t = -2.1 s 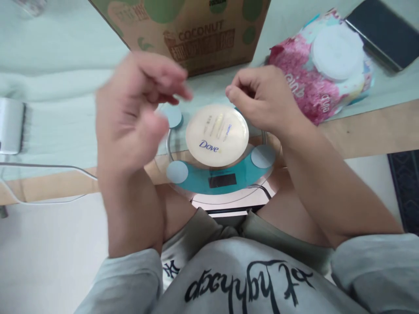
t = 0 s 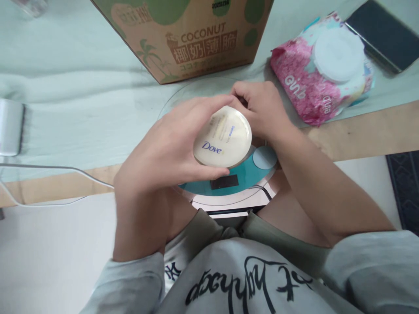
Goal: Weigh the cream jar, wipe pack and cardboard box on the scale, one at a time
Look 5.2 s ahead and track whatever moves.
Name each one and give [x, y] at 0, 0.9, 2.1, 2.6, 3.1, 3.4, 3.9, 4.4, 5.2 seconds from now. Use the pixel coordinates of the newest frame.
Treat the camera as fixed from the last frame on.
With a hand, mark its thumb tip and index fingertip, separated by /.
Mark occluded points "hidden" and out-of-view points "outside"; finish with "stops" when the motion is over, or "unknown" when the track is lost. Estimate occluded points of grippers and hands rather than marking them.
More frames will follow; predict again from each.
Dove cream jar: [223, 139] hidden [95, 103] stops
pink wet wipe pack: [322, 70] [322, 70] hidden [210, 134] [218, 132] [223, 131] [222, 130] [224, 130] [214, 134]

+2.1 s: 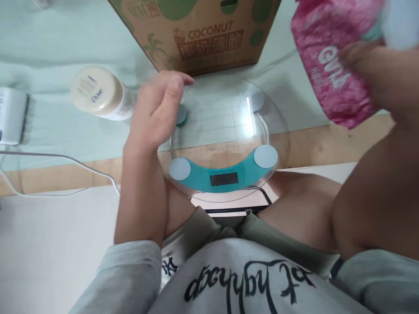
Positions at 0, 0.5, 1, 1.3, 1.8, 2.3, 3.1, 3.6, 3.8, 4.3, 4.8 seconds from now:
Dove cream jar: [101, 93] [101, 93] [101, 93] [101, 93] [101, 93] [101, 93] [101, 93] [101, 93] [101, 93] [104, 91] [206, 106]
pink wet wipe pack: hidden [215, 129] [221, 129] [225, 128] [224, 127] [226, 127] [216, 130] [289, 92] [325, 74] [331, 74] [331, 74]
left hand: [183, 79]/[193, 84] [165, 55]/[170, 77] [217, 97]/[209, 99] [206, 100]/[209, 104] [212, 98]/[212, 101] [182, 86]/[170, 107] [154, 80]/[157, 103] unknown

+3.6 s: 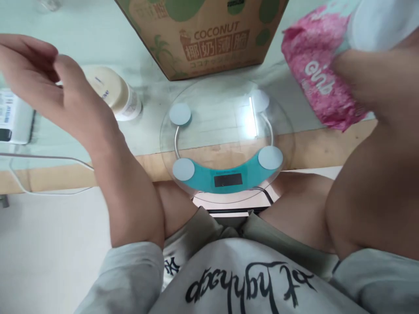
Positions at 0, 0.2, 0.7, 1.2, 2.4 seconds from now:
Dove cream jar: [113, 93] [113, 93] [111, 91] [213, 107] [233, 129]
pink wet wipe pack: [297, 93] [335, 74] [341, 74] stops

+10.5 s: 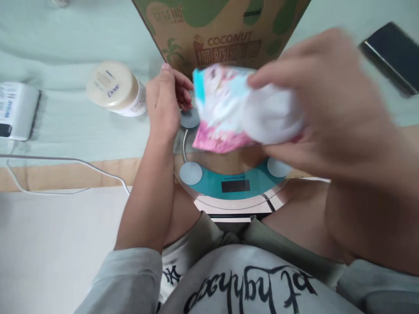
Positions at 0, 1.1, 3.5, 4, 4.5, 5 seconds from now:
Dove cream jar: [115, 89] [115, 89] [114, 87] [218, 110] [124, 90] [124, 90]
pink wet wipe pack: hidden [237, 132] [355, 85] stops
left hand: [134, 37]/[191, 89] [228, 88]/[223, 96] [135, 98]/[86, 71] [233, 167]/[227, 41] [227, 174]/[241, 63] [217, 95]/[209, 107]

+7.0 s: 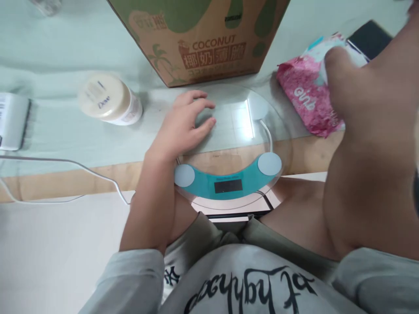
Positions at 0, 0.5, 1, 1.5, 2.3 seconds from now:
pink wet wipe pack: [319, 85] [326, 82] [244, 100] [231, 132] [235, 131]
left hand: [212, 124]/[215, 107] [210, 114]/[207, 92] unknown
right hand: [321, 64]/[359, 11] [304, 92]/[358, 31] [237, 130]/[245, 61] [243, 106]/[232, 93] [270, 76]/[247, 90]

